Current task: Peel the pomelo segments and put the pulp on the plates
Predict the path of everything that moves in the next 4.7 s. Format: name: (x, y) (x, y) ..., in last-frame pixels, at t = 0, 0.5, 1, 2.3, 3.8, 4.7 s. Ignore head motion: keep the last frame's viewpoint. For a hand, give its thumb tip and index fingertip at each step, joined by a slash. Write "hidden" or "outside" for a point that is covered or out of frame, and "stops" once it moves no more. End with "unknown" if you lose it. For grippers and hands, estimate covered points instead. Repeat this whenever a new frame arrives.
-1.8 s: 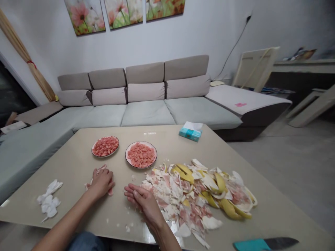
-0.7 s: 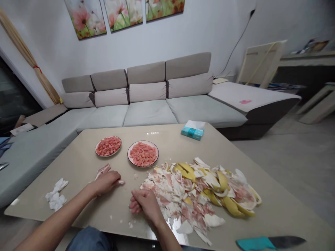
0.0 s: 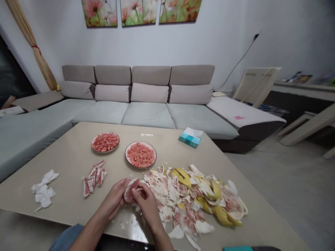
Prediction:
pink pomelo segment: (131, 190) (126, 192) (130, 193) (128, 190) (139, 203) (141, 208)
left hand: (130, 179)/(137, 183) (129, 193)/(135, 188) (130, 194)/(135, 193) (130, 192)/(131, 187) (140, 204)/(142, 192) (144, 209)/(141, 206)
right hand: (133, 189)/(132, 185) (135, 194)/(130, 186) (140, 191)/(137, 192) (156, 184)/(156, 182) (156, 211)/(150, 209) (149, 212)/(145, 213)

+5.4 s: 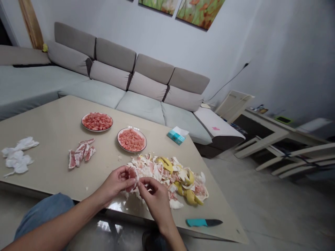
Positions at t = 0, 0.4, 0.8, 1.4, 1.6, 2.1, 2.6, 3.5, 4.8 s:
left hand: (137, 180)/(134, 177) (138, 182)/(135, 179) (136, 178)/(134, 175) (137, 182)/(132, 180) (139, 184)/(135, 181) (137, 181)/(135, 176) (138, 184)/(135, 182) (138, 182)/(137, 174) (131, 183)/(132, 184)
right hand: (140, 182)/(138, 184) (144, 181)/(142, 184) (149, 177)/(144, 173) (141, 184)/(137, 184) (143, 183)/(141, 186) (153, 178)/(148, 176) (140, 185)/(135, 183) (147, 179)/(145, 179) (136, 183)/(132, 183)

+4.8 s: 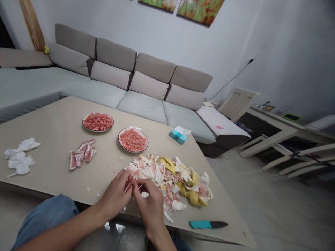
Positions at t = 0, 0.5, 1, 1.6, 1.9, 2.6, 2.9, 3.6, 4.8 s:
left hand: (132, 184)/(133, 185) (139, 183)/(138, 179) (139, 180)/(138, 177) (135, 176)/(137, 174) (139, 183)/(139, 178) (134, 178)/(136, 174) (137, 183)/(134, 178) (134, 184)/(140, 186) (135, 186)/(140, 186)
right hand: (137, 185)/(134, 185) (142, 183)/(142, 186) (142, 179)/(142, 181) (147, 178)/(147, 172) (141, 182)/(139, 185) (149, 179)/(145, 176) (145, 180)/(146, 185) (140, 188)/(134, 186) (149, 179)/(148, 183)

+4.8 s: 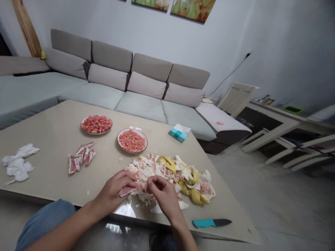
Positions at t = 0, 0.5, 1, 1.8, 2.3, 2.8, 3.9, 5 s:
pink pomelo segment: (129, 189) (134, 186) (127, 192) (116, 175) (122, 179) (131, 184) (126, 183) (123, 184)
left hand: (134, 188)/(138, 188) (139, 190)/(137, 183) (138, 182)/(137, 183) (124, 160)/(124, 164) (129, 172)/(131, 165) (136, 179)/(138, 177) (132, 174)/(134, 173) (132, 178)/(133, 177)
right hand: (148, 180)/(148, 185) (148, 178)/(146, 182) (137, 185)/(136, 184) (137, 136)/(138, 134) (139, 169)/(136, 169) (147, 167)/(146, 176) (135, 182)/(133, 174) (138, 178)/(136, 176)

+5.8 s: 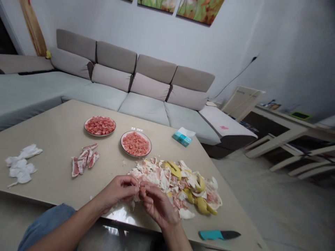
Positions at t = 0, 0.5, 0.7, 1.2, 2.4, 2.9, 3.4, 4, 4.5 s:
pink pomelo segment: (133, 190) (134, 188) (129, 189) (126, 178) (137, 197) (139, 189) (136, 186) (138, 190) (139, 191)
left hand: (142, 189)/(139, 192) (141, 185)/(138, 191) (137, 174)/(136, 183) (135, 176)/(136, 168) (144, 203)/(143, 201) (145, 192)/(144, 181) (144, 192)/(141, 186) (141, 196)/(143, 179) (147, 196)/(144, 189)
right hand: (145, 187)/(141, 185) (148, 182)/(146, 186) (151, 181)/(146, 184) (139, 145)/(138, 144) (149, 199)/(146, 203) (150, 195)/(147, 199) (144, 194)/(141, 195) (143, 201)/(138, 198) (145, 199)/(142, 203)

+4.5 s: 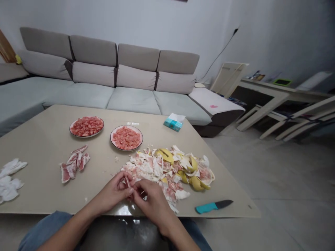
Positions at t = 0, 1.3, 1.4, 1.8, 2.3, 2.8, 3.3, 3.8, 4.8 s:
pink pomelo segment: (128, 185) (130, 185) (130, 185) (129, 186) (129, 187) (126, 181) (129, 182) (128, 193) (122, 180)
left hand: (135, 188)/(134, 182) (138, 195)/(136, 173) (138, 196)/(136, 176) (135, 186)/(135, 176) (133, 188)/(135, 175) (130, 181)/(129, 170) (131, 183)/(132, 173) (133, 189)/(135, 183) (122, 173)/(122, 167)
right hand: (135, 191)/(133, 195) (135, 181)/(133, 186) (133, 181)/(133, 187) (136, 177)/(135, 185) (136, 178)/(137, 186) (131, 186)/(131, 186) (141, 180)/(140, 186) (147, 175)/(146, 176) (131, 187)/(131, 188)

